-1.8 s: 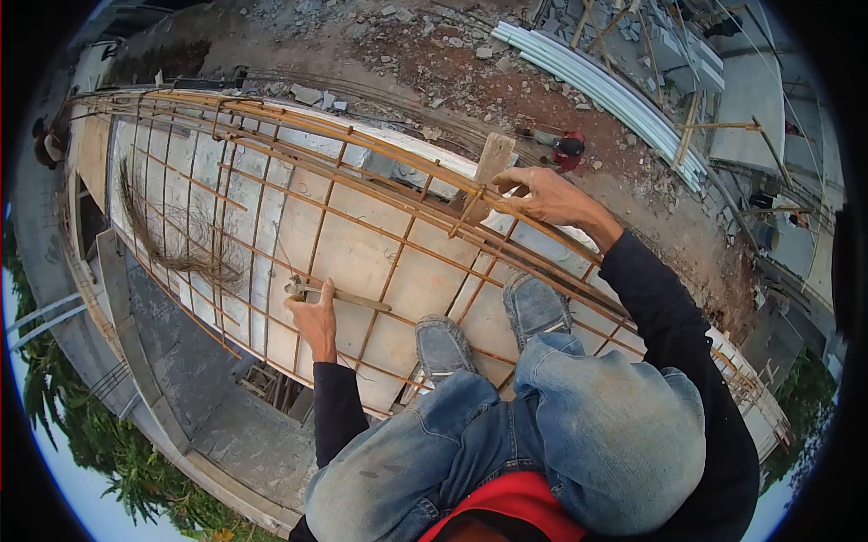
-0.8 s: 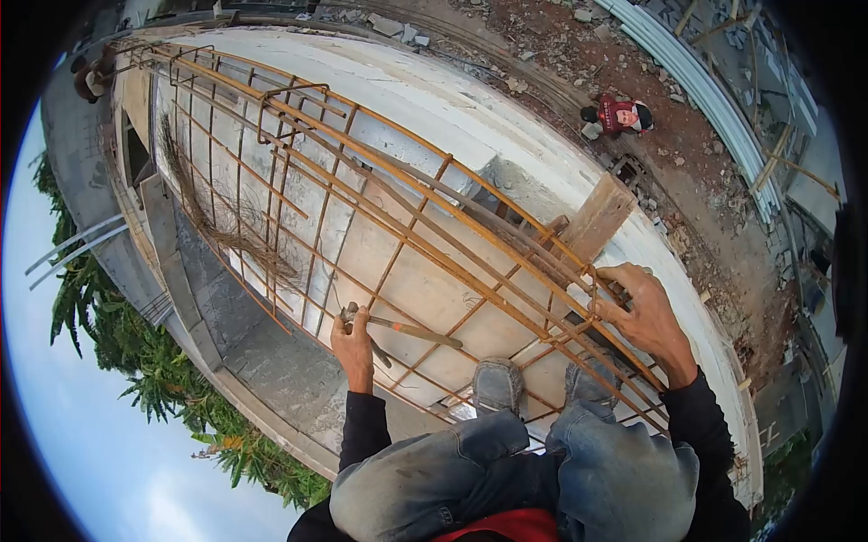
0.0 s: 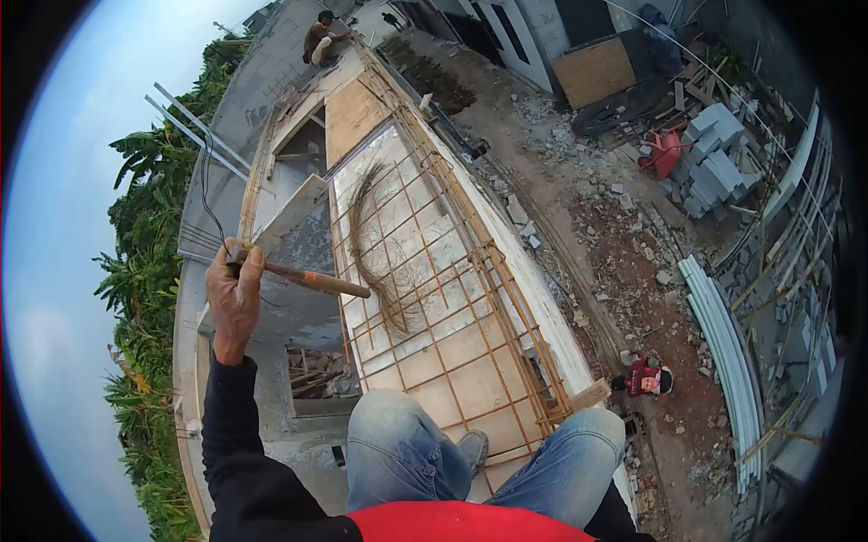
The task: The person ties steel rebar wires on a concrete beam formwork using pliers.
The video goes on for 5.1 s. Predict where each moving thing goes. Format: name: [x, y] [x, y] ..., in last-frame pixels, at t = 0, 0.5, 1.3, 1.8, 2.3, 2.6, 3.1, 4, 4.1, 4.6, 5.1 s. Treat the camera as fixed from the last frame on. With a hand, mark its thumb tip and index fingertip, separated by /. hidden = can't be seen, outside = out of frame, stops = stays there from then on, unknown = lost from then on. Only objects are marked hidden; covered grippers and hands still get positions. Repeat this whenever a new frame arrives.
steel pliers with orange-banded handles: [292, 275] [410, 294] [524, 383] [444, 361] [439, 313] [430, 307] [462, 331] stops
length of thin dark tie wire: [205, 190] [382, 232] [419, 222] [437, 218] [446, 275] [449, 264] [455, 244] [420, 216] [423, 220] [435, 241] [388, 214]
left hand: [253, 251]/[254, 266] [396, 278]/[392, 282] [486, 306]/[499, 317] [457, 208]/[469, 210] [438, 283]/[446, 294] [435, 284]/[438, 298] [439, 239]/[445, 250] [399, 213]/[405, 226] [398, 217]/[404, 231] [427, 255]/[434, 257] [360, 161]/[368, 156]
right hand: [566, 424]/[576, 415] [565, 424]/[575, 417] [505, 398]/[522, 369] [430, 384]/[446, 356] [437, 337]/[441, 293] [435, 323]/[438, 293] [453, 342]/[461, 334] [452, 229]/[447, 195] [455, 230]/[444, 210] [448, 240]/[444, 227] [409, 259]/[403, 265]

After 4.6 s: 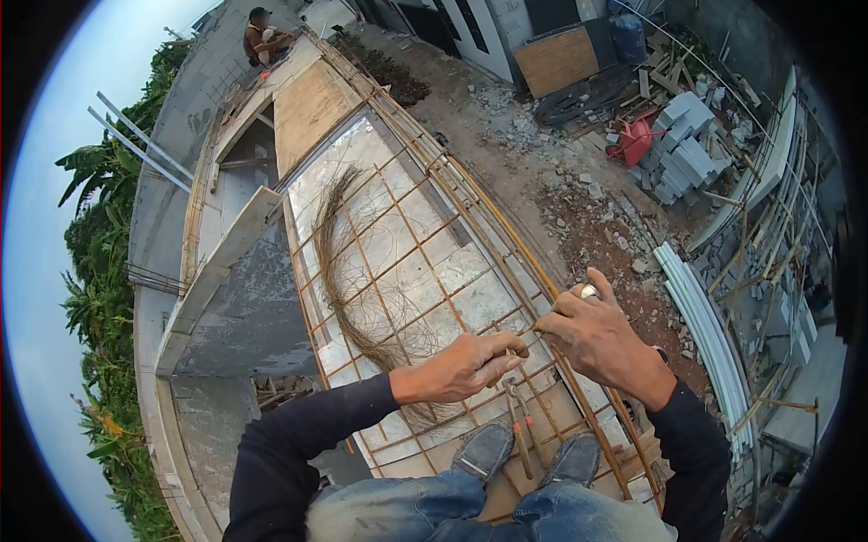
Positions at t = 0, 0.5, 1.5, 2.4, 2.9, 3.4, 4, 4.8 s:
length of thin dark tie wire: [526, 332] [445, 295] [416, 243] [371, 305] [372, 301] [418, 305] [446, 262] [561, 255]
left hand: [519, 361]/[522, 355] [375, 178]/[391, 166] [291, 149]/[302, 145] [249, 160]/[262, 145] [231, 174]/[242, 158] [260, 168]/[274, 152] [466, 213]/[469, 208] [548, 280]/[563, 256]
right hand: [555, 332]/[544, 308] [490, 375]/[466, 373] [536, 346]/[533, 348] [515, 473]/[512, 460] [582, 471]/[570, 467] [538, 399]/[529, 386] [588, 333]/[591, 326] [567, 350]/[574, 312]

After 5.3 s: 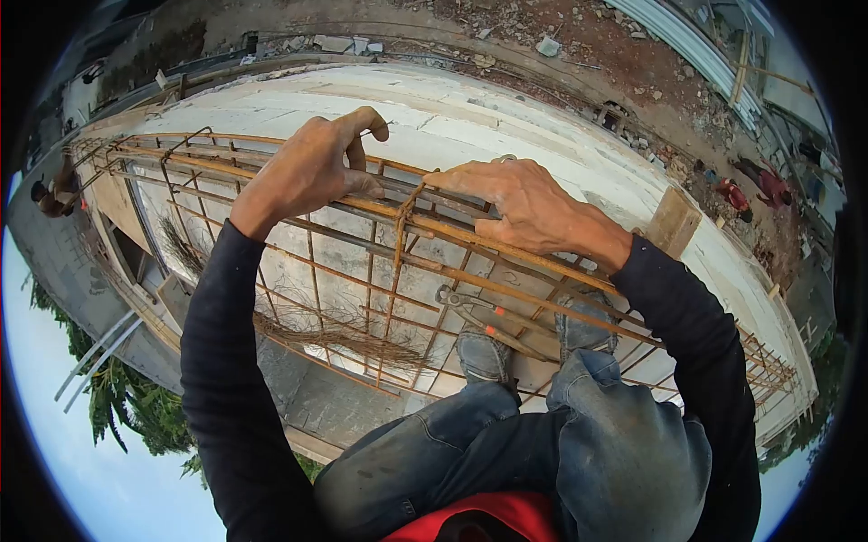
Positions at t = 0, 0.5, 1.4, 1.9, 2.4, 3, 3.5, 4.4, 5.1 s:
length of thin dark tie wire: [364, 134] [390, 123] [361, 117] hidden hidden hidden hidden [209, 118] [163, 146]
left hand: [373, 187]/[379, 137] [376, 186]/[372, 142] [350, 122]/[328, 133] [354, 189]/[365, 191] [385, 188]/[398, 182] [381, 184]/[385, 178] [386, 183]/[384, 174] [394, 200]/[360, 194] [369, 198]/[385, 194]
right hand: [484, 226]/[435, 179] [479, 224]/[429, 178] [469, 238]/[439, 177] [484, 231]/[441, 178] [479, 233]/[440, 178] [400, 175]/[381, 170] [405, 200]/[387, 200] [411, 201]/[382, 193] [406, 198]/[408, 188]

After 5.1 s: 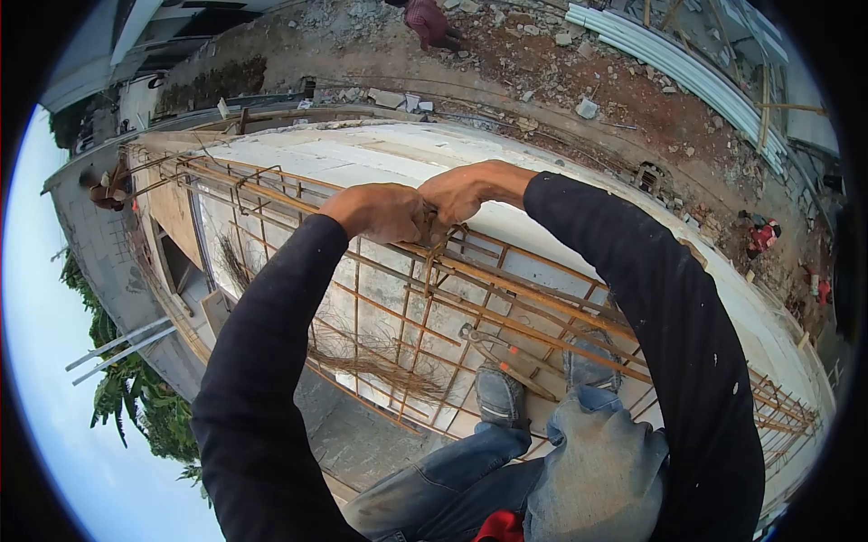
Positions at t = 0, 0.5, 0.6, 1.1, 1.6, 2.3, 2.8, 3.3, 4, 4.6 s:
length of thin dark tie wire: [251, 173] [249, 171] [271, 171] [296, 184] [318, 175] [291, 186] [329, 187] [335, 198] [338, 211] [365, 195]
left hand: [409, 241]/[422, 240] [407, 237]/[416, 233] [411, 236]/[415, 232] [421, 243]/[411, 241] [414, 245]/[401, 241] [449, 231]/[446, 216] [383, 246]/[404, 242] [386, 235]/[401, 234] [391, 239]/[410, 232] [396, 236]/[421, 224]
right hand: [438, 243]/[439, 236] [444, 241]/[441, 239] [443, 239]/[440, 235] [450, 229]/[448, 225] [458, 225]/[453, 222] [446, 219]/[454, 220] [452, 222]/[462, 221] [453, 218]/[463, 218] [462, 212]/[468, 211] [460, 215]/[466, 218]

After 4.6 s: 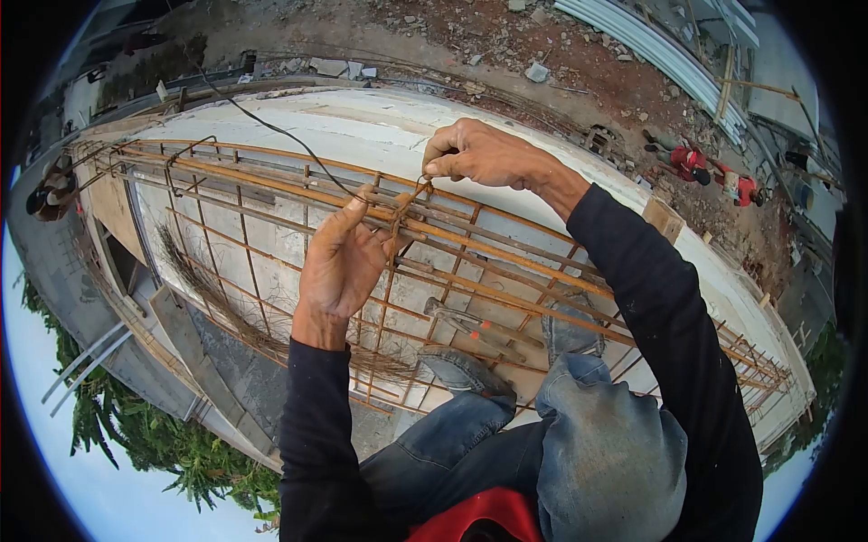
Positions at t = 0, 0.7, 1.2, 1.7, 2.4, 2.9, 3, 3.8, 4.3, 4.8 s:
length of thin dark tie wire: [312, 153] [289, 165] [318, 160] [303, 147] [325, 160] [273, 165] [278, 169] [284, 166] [281, 170] [302, 149]
left hand: [353, 199]/[382, 184] [358, 198]/[388, 202] [365, 199]/[388, 203] [367, 196]/[375, 197] [366, 189]/[388, 196] [370, 196]/[381, 189] [370, 194]/[378, 185] [368, 192]/[382, 192] stops
right hand: [425, 172]/[431, 176] [429, 170]/[433, 178] [423, 171]/[425, 181] [425, 162]/[427, 174] [427, 174]/[432, 176] [435, 177]/[442, 180] [445, 208]/[445, 209] [452, 232]/[438, 216] [417, 220]/[436, 189] [422, 219]/[443, 206]

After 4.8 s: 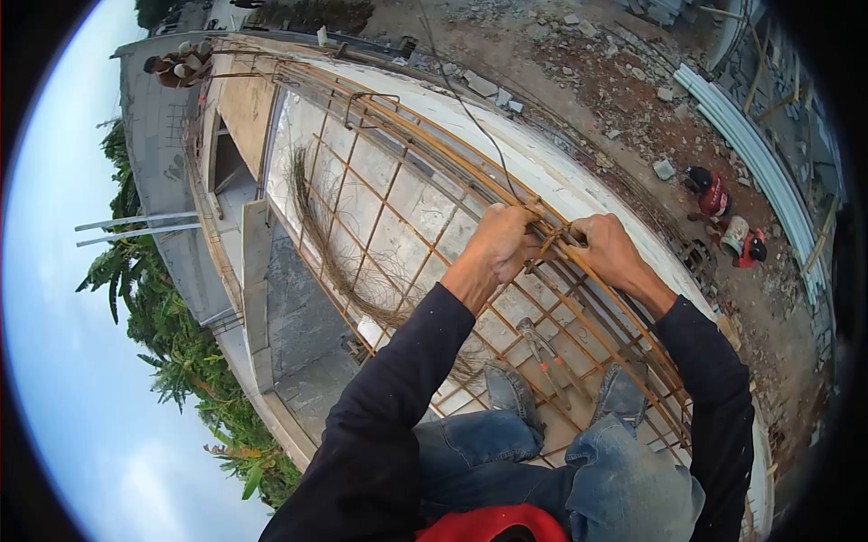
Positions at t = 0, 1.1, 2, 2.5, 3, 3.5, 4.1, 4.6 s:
length of thin dark tie wire: [495, 146] [538, 162] [546, 153] [561, 198] [571, 209] [570, 213] [625, 185] [555, 204]
left hand: [537, 204]/[549, 212] [535, 204]/[544, 213] [540, 204]/[547, 218] [544, 198]/[546, 211] [554, 212]/[547, 213] [554, 214]/[542, 211] [538, 203]/[553, 211] [536, 205]/[547, 210]
right hand: [562, 246]/[578, 244] [574, 232]/[585, 226] [541, 236]/[546, 225] [562, 200]/[570, 211] [580, 211]/[585, 223] [576, 234]/[568, 229] [571, 229]/[568, 225] [568, 221]/[573, 213]

